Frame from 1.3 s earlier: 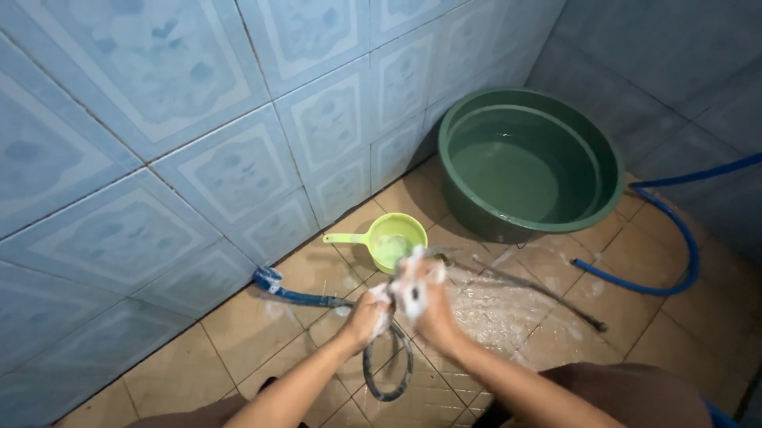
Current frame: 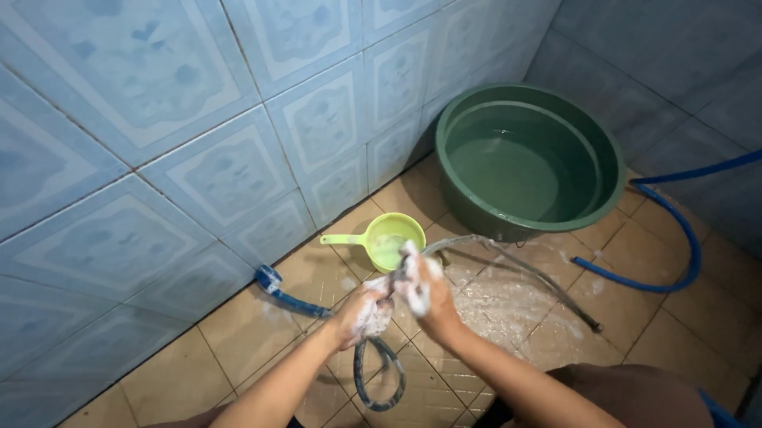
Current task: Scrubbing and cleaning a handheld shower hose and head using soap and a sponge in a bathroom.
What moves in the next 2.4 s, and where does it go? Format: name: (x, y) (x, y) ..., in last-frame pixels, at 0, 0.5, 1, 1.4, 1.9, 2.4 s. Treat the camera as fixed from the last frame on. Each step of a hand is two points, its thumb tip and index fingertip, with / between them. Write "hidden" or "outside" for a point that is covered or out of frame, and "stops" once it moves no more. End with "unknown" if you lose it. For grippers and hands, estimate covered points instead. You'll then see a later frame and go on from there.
grey shower hose with blue head: (387, 285) (385, 284) (398, 292) stops
soapy dark sponge: (412, 283) (407, 289) (451, 256) (456, 252) (426, 288) (424, 300)
right hand: (406, 274)/(412, 246) (399, 280)/(405, 247) (442, 250)/(446, 229) (451, 243)/(447, 236) (445, 252)/(421, 263) (419, 260)/(414, 269)

